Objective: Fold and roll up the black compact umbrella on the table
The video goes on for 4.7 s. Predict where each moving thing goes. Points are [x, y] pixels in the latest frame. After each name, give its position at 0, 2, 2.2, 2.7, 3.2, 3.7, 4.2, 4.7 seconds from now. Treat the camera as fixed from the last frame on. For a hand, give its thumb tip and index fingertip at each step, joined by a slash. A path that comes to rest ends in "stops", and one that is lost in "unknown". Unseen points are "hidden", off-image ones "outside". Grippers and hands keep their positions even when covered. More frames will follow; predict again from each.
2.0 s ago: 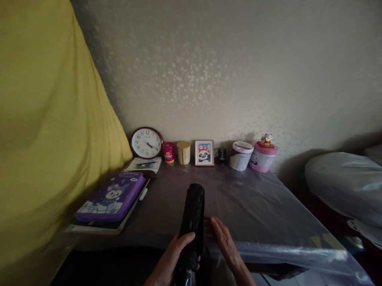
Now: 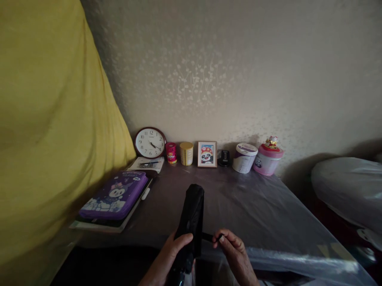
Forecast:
black compact umbrella: [190, 230] [199, 239] [201, 240] [198, 237] [193, 230] [193, 230] [194, 228] [197, 225]
right hand: [219, 236]/[214, 241] [212, 199]/[208, 199] [209, 200]/[206, 201] [209, 198]/[211, 195] [195, 230]/[184, 220] [207, 223]/[203, 225] [204, 215]/[200, 217] [201, 207]/[201, 208]

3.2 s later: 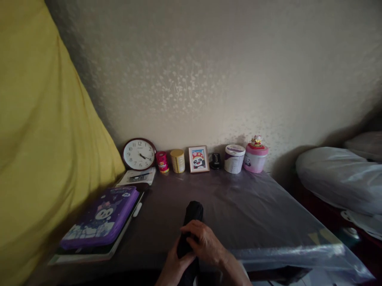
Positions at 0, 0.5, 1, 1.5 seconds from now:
left hand: [197, 249]/[192, 232] [192, 244]/[192, 237] [190, 237]/[194, 240] [191, 265]/[179, 231]
right hand: [191, 240]/[179, 232] [203, 231]/[198, 234] [199, 223]/[196, 225] [195, 214]/[196, 215]

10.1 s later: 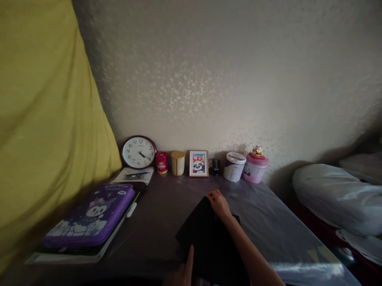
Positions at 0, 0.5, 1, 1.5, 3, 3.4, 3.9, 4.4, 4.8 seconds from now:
left hand: [192, 279]/[192, 249] outside/[189, 249] outside/[190, 250] [188, 283]/[184, 250] [187, 269]/[185, 251] [181, 271]/[181, 258] [186, 281]/[180, 254] unknown
right hand: [209, 196]/[207, 197] [201, 210]/[199, 210] [192, 219]/[194, 222] [232, 202]/[228, 200] [215, 203]/[212, 202] [202, 193]/[202, 196] [203, 196]/[206, 203] [201, 195]/[202, 203] [198, 197]/[197, 200]

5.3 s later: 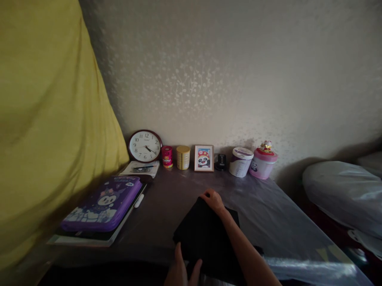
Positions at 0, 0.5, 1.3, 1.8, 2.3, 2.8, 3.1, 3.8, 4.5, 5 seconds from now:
left hand: [193, 259]/[179, 245] [196, 275]/[192, 240] [195, 272]/[187, 240] [193, 272]/[185, 241] [192, 262]/[185, 239] [191, 262]/[185, 239] [192, 263]/[185, 239] [191, 268]/[183, 235] [188, 271]/[198, 245] [189, 269]/[194, 246]
right hand: [202, 195]/[202, 197] [203, 196]/[203, 197] [200, 201]/[198, 202] [204, 199]/[201, 200] [242, 218]/[233, 213] [232, 218]/[224, 217] [213, 206]/[207, 205] [197, 208]/[192, 206] [196, 208]/[191, 206] [200, 216]/[196, 215]

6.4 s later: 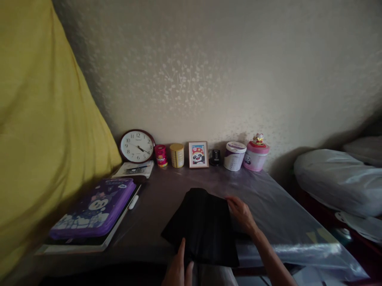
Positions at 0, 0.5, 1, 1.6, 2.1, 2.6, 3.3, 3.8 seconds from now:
left hand: [186, 260]/[184, 240] [185, 258]/[184, 239] [183, 248]/[183, 230] [183, 249]/[183, 231] [183, 249]/[180, 222] [183, 249]/[190, 227] [183, 249]/[187, 228] [182, 250]/[185, 227]
right hand: [228, 200]/[223, 199] [232, 218]/[222, 213] [222, 206]/[215, 205] [196, 194]/[192, 194] [189, 195]/[185, 194] [194, 199]/[189, 196] [199, 193]/[195, 189] [191, 196]/[187, 196]

